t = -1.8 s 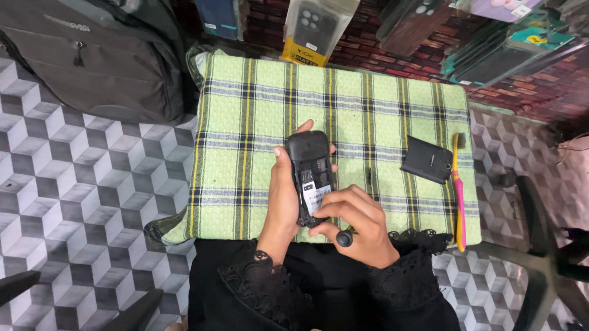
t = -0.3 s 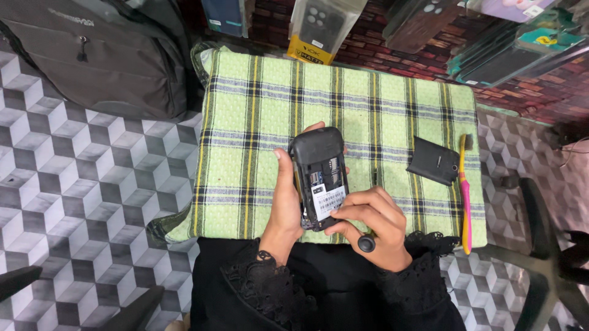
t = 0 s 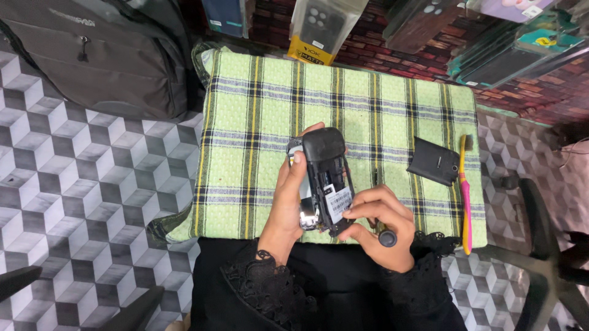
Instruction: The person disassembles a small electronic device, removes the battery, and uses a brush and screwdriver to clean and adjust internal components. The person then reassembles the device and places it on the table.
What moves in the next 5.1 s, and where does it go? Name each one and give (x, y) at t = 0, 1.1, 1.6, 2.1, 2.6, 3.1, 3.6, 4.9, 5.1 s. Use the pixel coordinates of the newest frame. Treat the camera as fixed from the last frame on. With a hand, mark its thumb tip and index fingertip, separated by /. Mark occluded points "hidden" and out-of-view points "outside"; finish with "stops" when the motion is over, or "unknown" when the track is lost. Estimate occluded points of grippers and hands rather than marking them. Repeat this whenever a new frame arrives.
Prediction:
phone front housing with screen: (306, 184) (326, 187) (329, 187) (328, 186) (333, 190) (317, 180) (328, 189) (327, 198) (324, 198)
black phone inner frame with white label: (329, 181) (424, 153) (419, 152) stops
blue circuit board: hidden (329, 188) (332, 188) (340, 191) (344, 201) (345, 209) (427, 162) (428, 168) (428, 168)
black and green screwdriver: (381, 231) (439, 191) (388, 205) (383, 212) (397, 213) (399, 217) (449, 205) (384, 180) (384, 180)
yellow and pink toothbrush: (466, 192) (466, 192) (466, 192) (466, 192) (466, 192) (466, 192) (466, 192) (463, 192) (453, 179)
left hand: (297, 149)/(324, 125) (333, 168)/(335, 135) (336, 166)/(337, 137) (321, 155)/(341, 139) (316, 154)/(351, 147) (285, 147)/(319, 127) (333, 164)/(341, 139) (333, 159)/(344, 153) (308, 148)/(340, 157)
right hand: (335, 232)/(348, 210) (417, 188)/(430, 180) (362, 201)/(382, 179) (351, 207)/(363, 184) (369, 213)/(365, 204) (372, 219)/(373, 210) (428, 185)/(439, 177) (462, 198)/(475, 181) (449, 195)/(456, 178)

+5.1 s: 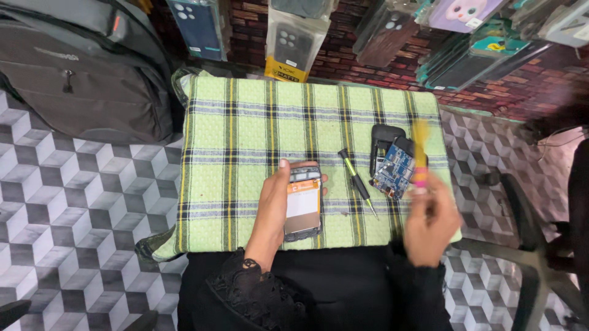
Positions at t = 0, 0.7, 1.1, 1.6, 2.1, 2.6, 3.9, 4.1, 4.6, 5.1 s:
phone front housing with screen: (303, 203) (295, 202) (292, 200) (294, 192) (290, 200) (310, 214) (303, 201) (311, 196) (313, 200) (314, 200)
yellow and pink toothbrush: (421, 177) (310, 226) (322, 233) (336, 239) (346, 243) (344, 223) (340, 216) (348, 216) stops
left hand: (283, 158)/(315, 165) (253, 163)/(299, 166) (248, 162)/(295, 165) (268, 159)/(297, 164) (256, 165)/(273, 177) (287, 173)/(297, 193) (272, 165)/(287, 178) (275, 168)/(296, 166) (278, 169)/(298, 167) (282, 168)/(302, 176)
right hand: (420, 192)/(425, 175) (334, 241)/(315, 215) (339, 257)/(322, 232) (351, 256)/(337, 231) (348, 248)/(343, 231) (328, 224)/(327, 220) (327, 220)/(322, 210) (335, 216)/(328, 214) (334, 221)/(331, 217) (337, 220)/(333, 218)

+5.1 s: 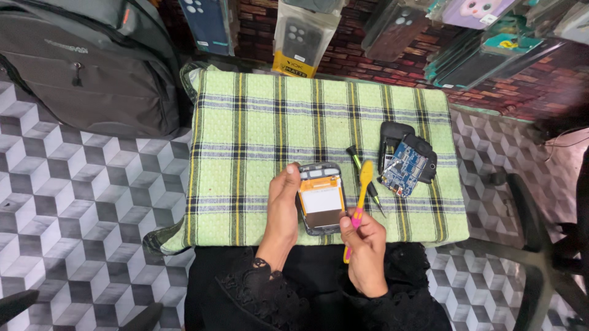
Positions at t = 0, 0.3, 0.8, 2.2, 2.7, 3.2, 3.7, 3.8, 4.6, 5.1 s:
phone front housing with screen: (321, 199) (314, 201) (311, 204) (265, 183) (266, 181) (288, 193) (292, 194) (267, 211) (256, 221) (297, 207)
yellow and pink toothbrush: (357, 217) (347, 216) (333, 224) (317, 251) (329, 238) (334, 233) (333, 253) (347, 283) (302, 271) (402, 204)
left hand: (290, 166)/(309, 175) (280, 166)/(323, 161) (273, 168)/(325, 163) (252, 160)/(255, 139) (251, 159)/(264, 147) (274, 165)/(293, 157) (258, 162)/(293, 167) (227, 165)/(273, 194) (237, 169)/(279, 206) (275, 163)/(299, 177)
right hand: (343, 219)/(339, 217) (335, 218)/(326, 217) (331, 232)/(332, 209) (320, 255)/(317, 236) (328, 248)/(326, 234) (335, 238)/(332, 232) (335, 253)/(337, 240) (344, 272)/(349, 260) (307, 269)/(302, 253) (392, 211)/(399, 192)

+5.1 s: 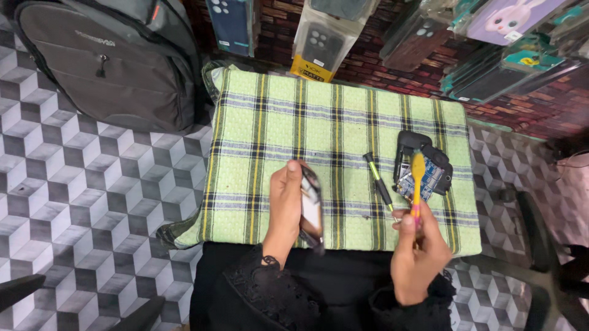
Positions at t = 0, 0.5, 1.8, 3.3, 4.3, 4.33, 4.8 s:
phone front housing with screen: (311, 208) (330, 212) (333, 213) (327, 213) (329, 202) (331, 201) (331, 195)
yellow and pink toothbrush: (415, 211) (375, 194) (383, 193) (475, 215) (392, 196) stops
left hand: (292, 163)/(313, 178) (328, 170)/(325, 184) (322, 172)/(317, 204) (328, 186)/(331, 176) (330, 175)/(326, 164) (330, 174)/(326, 164) (330, 166)/(327, 159)
right hand: (405, 218)/(413, 199) (350, 196)/(367, 178) (355, 196)/(376, 181) (476, 213)/(492, 201) (428, 180)/(455, 171) (426, 179)/(453, 170) (440, 184)/(452, 167)

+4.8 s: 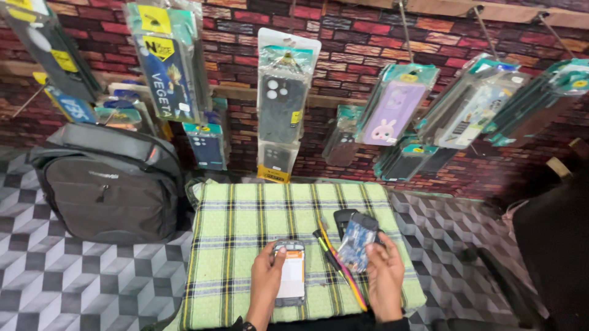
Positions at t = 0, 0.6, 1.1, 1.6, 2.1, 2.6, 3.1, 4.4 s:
phone front housing with screen: (290, 272) (288, 271) (287, 269) (291, 270) (293, 274) (302, 278) (301, 274) (300, 272)
blue circuit board: (358, 242) (291, 271) (288, 268) (291, 271) (294, 276) (303, 281) (301, 276) (301, 275)
left hand: (284, 248)/(284, 243) (271, 249)/(280, 242) (268, 247)/(279, 241) (282, 253)/(286, 242) (289, 255)/(292, 244) (300, 262)/(304, 249) (295, 260)/(301, 247) (296, 259)/(300, 247)
right hand: (370, 250)/(378, 235) (300, 270)/(305, 256) (299, 269)/(303, 257) (306, 257)/(311, 243) (311, 254)/(311, 243) (325, 255)/(326, 249) (324, 253)/(325, 247) (323, 256)/(320, 246)

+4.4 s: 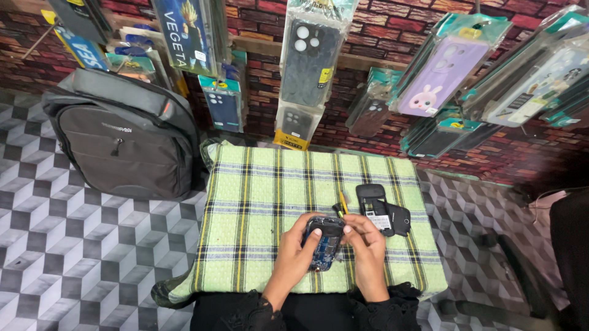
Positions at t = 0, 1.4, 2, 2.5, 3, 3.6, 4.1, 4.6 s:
phone front housing with screen: (322, 243) (336, 250) (321, 247) (320, 246) (322, 248) (320, 245) (304, 229) (322, 218)
blue circuit board: (323, 246) (336, 251) (321, 250) (320, 249) (323, 251) (320, 248) (305, 233) (322, 220)
left hand: (319, 229)/(324, 217) (335, 252)/(336, 233) (318, 232)/(318, 219) (315, 231)/(317, 218) (318, 231)/(318, 218) (313, 229)/(316, 212) (292, 215)/(293, 203) (309, 231)/(308, 211)
right hand: (346, 228)/(344, 218) (365, 241)/(360, 236) (330, 232)/(329, 224) (329, 233)/(329, 219) (332, 229)/(331, 221) (333, 228)/(330, 217) (322, 233)/(317, 225) (329, 229)/(328, 219)

